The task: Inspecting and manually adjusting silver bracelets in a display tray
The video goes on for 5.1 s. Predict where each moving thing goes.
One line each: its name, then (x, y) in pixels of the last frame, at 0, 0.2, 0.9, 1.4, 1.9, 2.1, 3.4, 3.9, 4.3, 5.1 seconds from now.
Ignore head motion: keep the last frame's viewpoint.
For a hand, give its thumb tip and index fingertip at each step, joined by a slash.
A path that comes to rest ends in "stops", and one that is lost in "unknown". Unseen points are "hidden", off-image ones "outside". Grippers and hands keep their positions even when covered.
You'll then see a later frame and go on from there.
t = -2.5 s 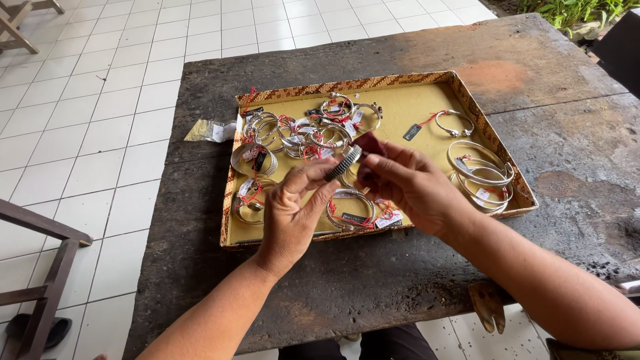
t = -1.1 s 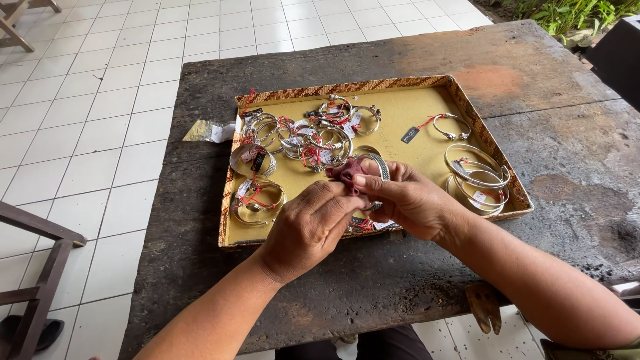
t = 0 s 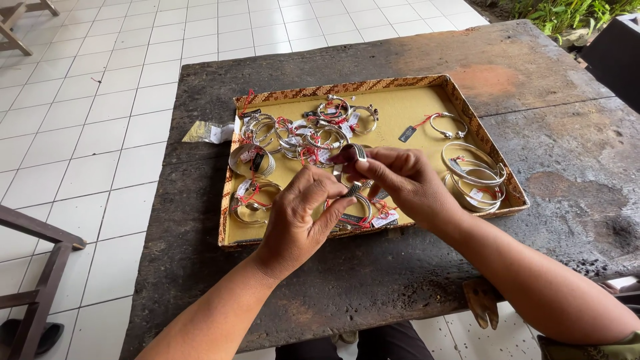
wide patterned silver cuff bracelet: (355, 173) (367, 177) (358, 174) (329, 178) (350, 175) (344, 171) (331, 172) (335, 180) (324, 160) (339, 180)
small maroon polishing cloth: (346, 157) (338, 172) (350, 155) (345, 179) (354, 151) (355, 158) (336, 164) (343, 160) (349, 149) (349, 170)
left hand: (353, 195)/(348, 193) (357, 207)/(356, 203) (361, 199)/(356, 209) (312, 161)/(318, 154) (332, 175)/(331, 155) (341, 181)/(342, 164) (351, 187)/(336, 152) (353, 193)/(341, 160) (336, 178)/(320, 137) (366, 194)/(343, 153)
right hand: (353, 162)/(341, 163) (341, 176)/(326, 179) (353, 166)/(349, 155) (352, 183)/(350, 182) (364, 155)/(355, 166) (361, 162)/(355, 168) (340, 177)/(332, 167) (343, 166)/(343, 176) (350, 160)/(342, 142) (353, 163)/(335, 153)

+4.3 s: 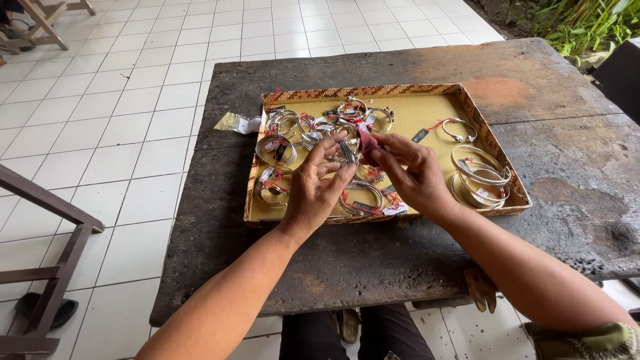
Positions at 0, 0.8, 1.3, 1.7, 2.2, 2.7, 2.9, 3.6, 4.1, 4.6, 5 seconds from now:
wide patterned silver cuff bracelet: (345, 151) (357, 170) (352, 160) (371, 179) (354, 175) (371, 188) (377, 185) (377, 187) (370, 188) stops
small maroon polishing cloth: (367, 143) (367, 161) (378, 144) (375, 162) (358, 158) hidden hidden hidden hidden hidden (361, 180)
left hand: (354, 167)/(343, 131) (381, 183)/(362, 147) (371, 179)/(350, 136) (387, 199)/(372, 161) (377, 190)/(367, 163) (387, 205)/(379, 177) (390, 208)/(378, 174) (386, 212)/(371, 153) (385, 205)/(379, 176) (375, 186)/(381, 176) (369, 187)/(369, 183)
right hand: (368, 153)/(361, 137) (371, 154)/(355, 144) (383, 153)/(375, 129) (378, 157)/(366, 153) (375, 182)/(345, 174) (372, 180)/(358, 177) (375, 164)/(361, 158) (378, 167)/(360, 161) (376, 170)/(360, 166) (372, 166)/(358, 163) (358, 185)/(355, 166)

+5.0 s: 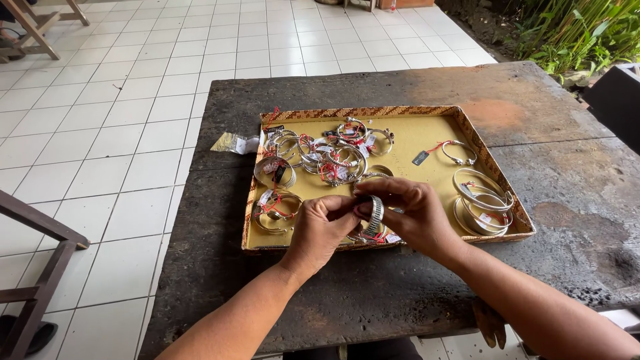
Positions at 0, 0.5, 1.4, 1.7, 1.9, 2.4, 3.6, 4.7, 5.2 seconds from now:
left hand: (370, 213)/(369, 209) (358, 205)/(361, 199) (363, 216)/(363, 212) (366, 211)/(362, 205) (363, 210)/(359, 209) (359, 209)/(364, 206) (362, 208)/(361, 208) (361, 207)/(358, 214) (363, 214)/(358, 212)
right hand: (359, 213)/(356, 193) (368, 192)/(358, 188) (365, 195)/(355, 188) (368, 194)/(357, 189) (364, 195)/(353, 187) (356, 199)/(349, 189) (358, 201)/(352, 191) (356, 203)/(350, 194) (364, 199)/(350, 195)

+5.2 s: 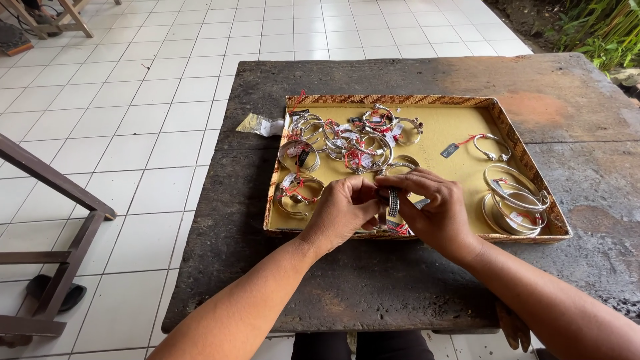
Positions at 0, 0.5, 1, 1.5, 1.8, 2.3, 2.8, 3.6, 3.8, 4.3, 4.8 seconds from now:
wide patterned silver cuff bracelet: (391, 204) (387, 205) (384, 218) (384, 214) (373, 196) (380, 191) (383, 190) (379, 202) (390, 192) (387, 199) (384, 193)
small maroon polishing cloth: (384, 193) hidden hidden hidden (388, 177) (374, 175) (376, 175) (380, 180) (381, 181) (378, 184) hidden
left hand: (388, 204)/(384, 202) (386, 209)/(377, 210) (385, 214)/(377, 218) (393, 205)/(386, 205) (381, 194)/(378, 189) (371, 191)/(372, 188) (374, 189)/(374, 185) (381, 205)/(375, 208) (380, 197)/(374, 202) (384, 190)/(382, 195) (399, 211)/(390, 176)
right hand: (392, 188)/(378, 183) (394, 190)/(381, 184) (392, 195)/(383, 189) (406, 188)/(388, 185) (383, 177)/(377, 162) (378, 175)/(373, 165) (373, 176)/(372, 169) (392, 174)/(379, 170) (377, 181)/(374, 173) (374, 186)/(371, 177) (389, 173)/(378, 169)

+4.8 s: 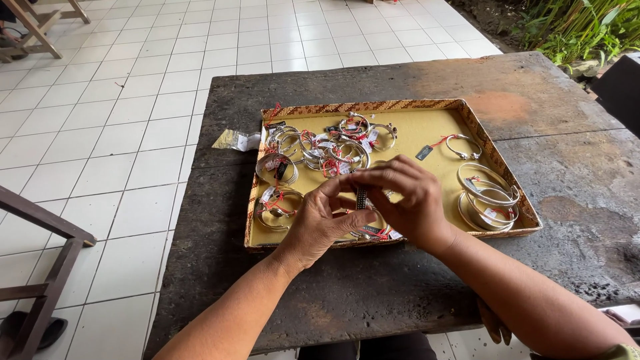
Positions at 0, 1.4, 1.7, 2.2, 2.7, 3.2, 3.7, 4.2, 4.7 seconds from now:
wide patterned silver cuff bracelet: (360, 200) (363, 197) (360, 195) (357, 179) (356, 176) (354, 173) (358, 173) (348, 181) (359, 190)
small maroon polishing cloth: hidden (356, 178) (367, 171) (382, 163) (351, 177) (357, 163) (374, 161) (355, 176) (357, 176)
left hand: (375, 217)/(365, 182) (385, 223)/(371, 175) (370, 211)/(358, 198) (359, 196)/(356, 196) (358, 196)/(358, 201) (359, 190)/(360, 196) (359, 188)/(358, 191) (357, 190)/(356, 193) (368, 199)/(365, 204)
right hand: (362, 180)/(351, 177) (365, 180)/(357, 172) (375, 180)/(361, 175) (381, 159)/(375, 154) (349, 197)/(333, 182) (350, 196)/(340, 157) (381, 162)/(368, 147) (346, 196)/(348, 184) (358, 174)/(357, 173)

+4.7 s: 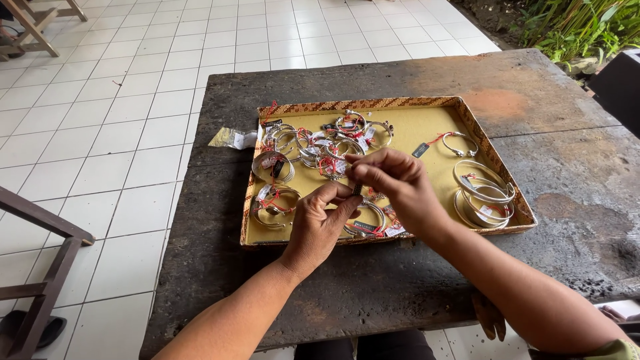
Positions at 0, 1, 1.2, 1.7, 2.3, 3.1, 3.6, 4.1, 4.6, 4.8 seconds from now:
small maroon polishing cloth: (354, 173) (362, 165) (350, 186) (353, 176) (360, 162) (359, 162) (373, 156) (363, 165) (364, 166) (382, 152)
right hand: (355, 171)/(354, 170) (367, 166)/(368, 162) (338, 203)/(342, 195) (347, 194)/(348, 187) (356, 174)/(357, 172) (355, 181)/(354, 176) (375, 156)/(376, 153) (365, 166)/(365, 163) (368, 164)/(368, 159) (377, 151)/(377, 148)

